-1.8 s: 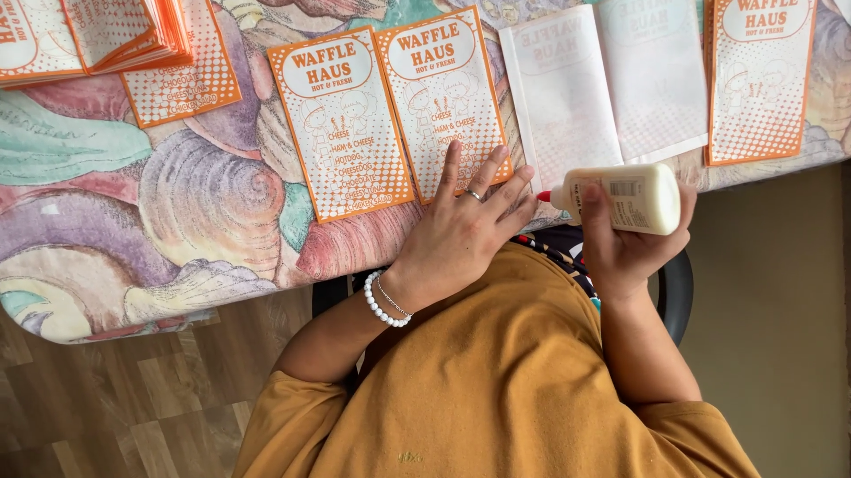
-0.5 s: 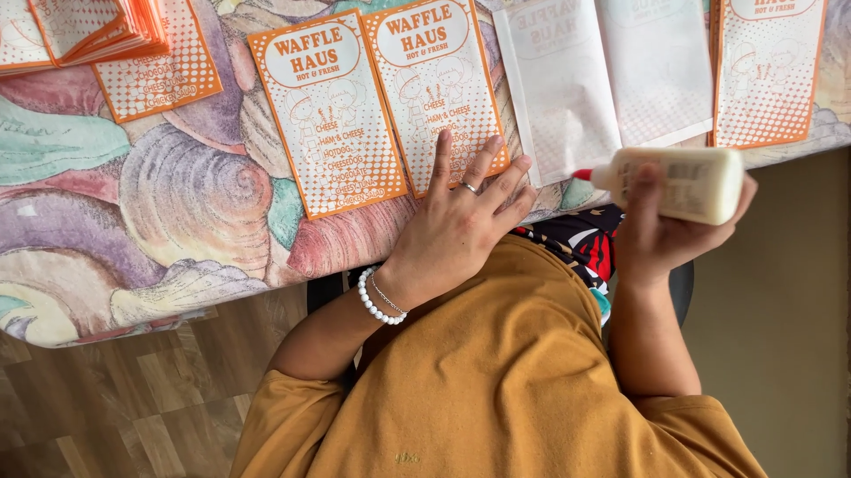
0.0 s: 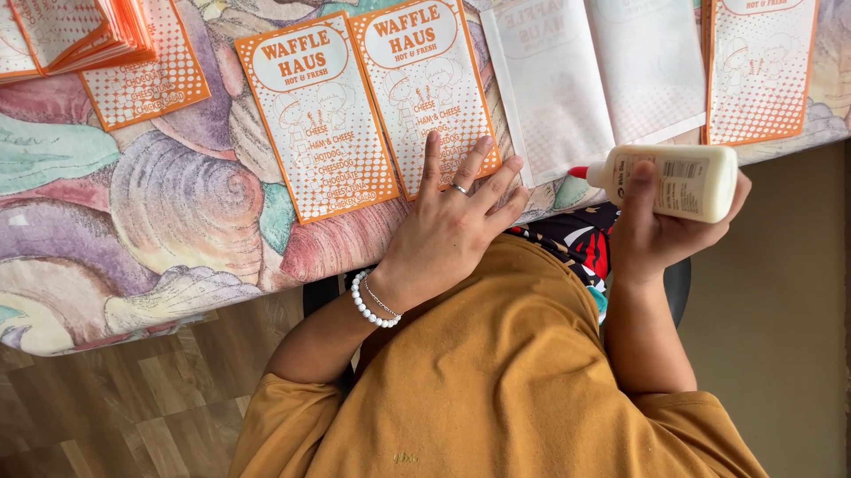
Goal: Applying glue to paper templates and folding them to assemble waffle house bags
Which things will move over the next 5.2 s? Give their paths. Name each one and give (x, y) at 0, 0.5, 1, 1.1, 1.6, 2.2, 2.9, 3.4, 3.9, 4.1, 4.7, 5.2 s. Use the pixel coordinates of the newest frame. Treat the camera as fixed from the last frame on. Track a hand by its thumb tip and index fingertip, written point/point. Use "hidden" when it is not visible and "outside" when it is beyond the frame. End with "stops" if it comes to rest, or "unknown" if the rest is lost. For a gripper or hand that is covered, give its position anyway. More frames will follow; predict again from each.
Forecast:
white glue bottle with red tip: (664, 181) (687, 178) (767, 178) (796, 179) (792, 167) outside (752, 146) (646, 136) (644, 152) (636, 159) (696, 136) (689, 141)
Waffle Haus paper bag template: (596, 77) (600, 77) (630, 47) (630, 47) (594, 84) (611, 32) (597, 8) (571, 26) (559, 32) stops
left hand: (492, 218)/(524, 192) (496, 217)/(524, 191) (528, 189)/(555, 179) (546, 136)/(575, 124) (562, 45)/outside outside (509, 70)/outside (499, 189)/(527, 158) (493, 195)/(524, 158) stops
right hand: (655, 161)/(706, 175) (685, 155)/(733, 171) (768, 168)/(806, 183) (803, 172)/(826, 180) (812, 155)/(831, 133) outside (736, 142)/(808, 132) (615, 130)/(669, 119) (619, 145)/(704, 133) (614, 147)/(701, 137) (683, 124)/(775, 125) (677, 128)/(761, 136)

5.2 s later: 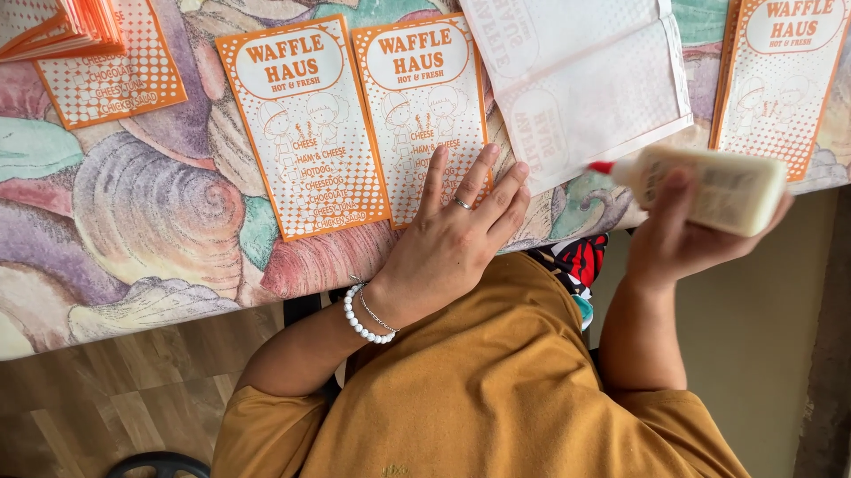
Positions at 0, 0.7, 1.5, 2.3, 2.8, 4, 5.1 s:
white glue bottle with red tip: (701, 187) (789, 152) (707, 184) (725, 185) outside outside outside
Waffle Haus paper bag template: (578, 69) (578, 68) (583, 69) (581, 73) (583, 70) (657, 131) (681, 259)
left hand: (493, 227)/(525, 193) (494, 226)/(526, 193) (497, 231)/(528, 194) (500, 230)/(529, 193) (508, 99)/(490, 6) (611, 148)/(623, 52) (668, 232)/(662, 204)
right hand: (690, 170)/(777, 194) (791, 135)/outside (690, 172)/(789, 195) (715, 174)/(811, 205) outside outside (727, 243)/outside

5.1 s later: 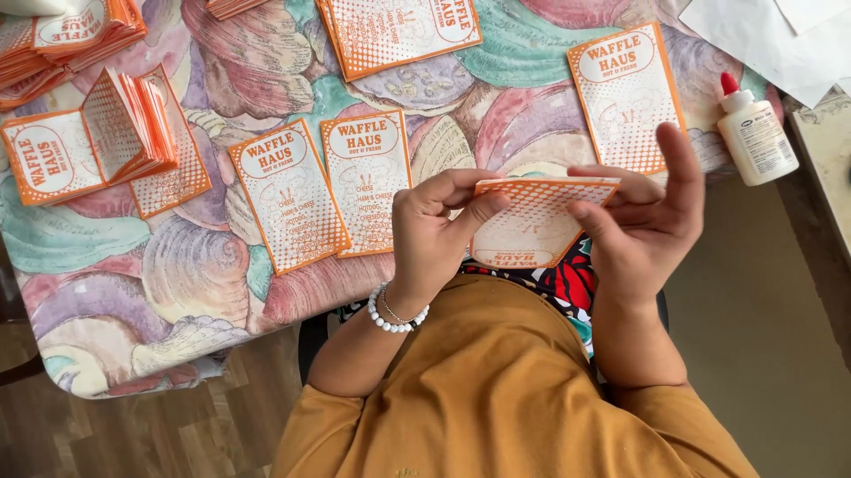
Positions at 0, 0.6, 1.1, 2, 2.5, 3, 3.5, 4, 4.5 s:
Waffle Haus paper bag template: (535, 219) (534, 223) (532, 223) (521, 228) (511, 238) (512, 239) (499, 246) (490, 222) (505, 219)
left hand: (506, 197)/(499, 180) (497, 197)/(494, 181) (497, 194)/(493, 187) (502, 206)/(498, 197) (499, 212)/(498, 208) (487, 221)/(484, 217) (506, 250)/(499, 206) (427, 203)/(423, 208) (442, 204)/(435, 193)
right hand: (573, 203)/(669, 131) (588, 185)/(697, 134) (585, 180)/(605, 168) (557, 195)/(682, 126) (532, 204)/(665, 115) (561, 207)/(684, 105) (518, 229)/(620, 130) (595, 223)/(629, 126) (575, 196)/(664, 116)

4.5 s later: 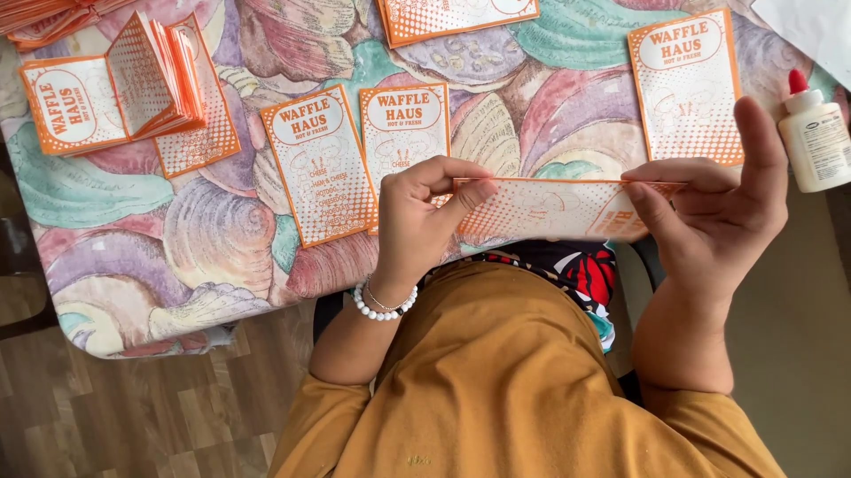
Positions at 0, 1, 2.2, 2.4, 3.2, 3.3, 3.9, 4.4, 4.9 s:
Waffle Haus paper bag template: (556, 208) (578, 214) (537, 223) (548, 213) (542, 218) (541, 214) (536, 185) stops
left hand: (491, 187)/(483, 176) (500, 192)/(494, 185) (514, 202)/(505, 201) (471, 188)/(463, 185) (481, 198)/(473, 197) (479, 184)/(471, 185) (490, 179)/(510, 150) (513, 222)/(510, 175) (508, 225)/(510, 165)
right hand: (630, 190)/(746, 110) (655, 183)/(819, 109) (538, 186)/(545, 185) (673, 128)/(662, 150) (644, 161)/(705, 108) (709, 136)/(733, 129) (562, 209)/(577, 129) (576, 208)/(589, 134) (560, 209)/(571, 136)

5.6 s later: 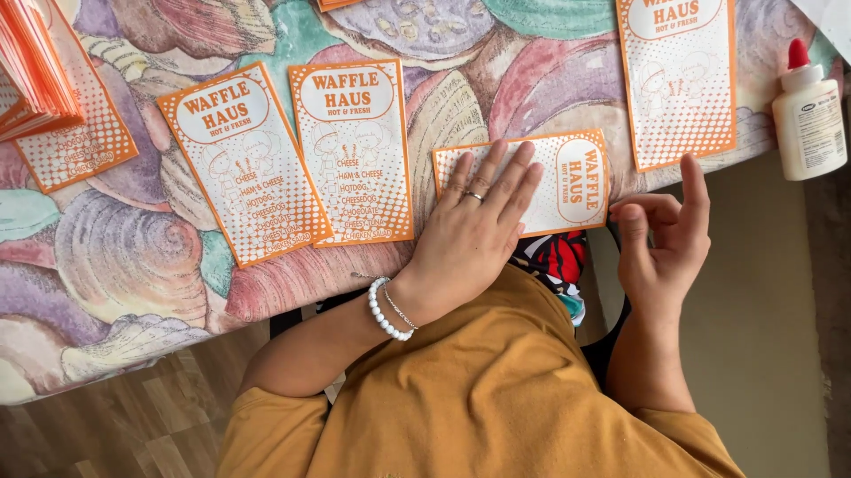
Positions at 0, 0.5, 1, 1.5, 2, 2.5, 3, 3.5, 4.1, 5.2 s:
Waffle Haus paper bag template: (529, 186) (528, 184) (517, 187) (511, 192) (518, 190) (523, 208) (568, 236) (569, 242) (569, 243) (702, 58)
left hand: (520, 222)/(538, 164) (526, 225)/(545, 163) (476, 234)/(475, 163) (475, 240)/(470, 167) (473, 244)/(470, 169) (477, 252)/(483, 191) (558, 230)/(556, 224) (556, 240)/(554, 235) (553, 247)/(549, 242) (675, 47)/(607, 28)
right hand: (631, 206)/(690, 159) (601, 184)/(654, 145) (568, 217)/(597, 136) (575, 208)/(594, 121) (593, 207)/(614, 126) (591, 217)/(684, 163) (610, 251)/(697, 168) (596, 229)/(694, 136) (596, 224)/(688, 138) (732, 33)/outside

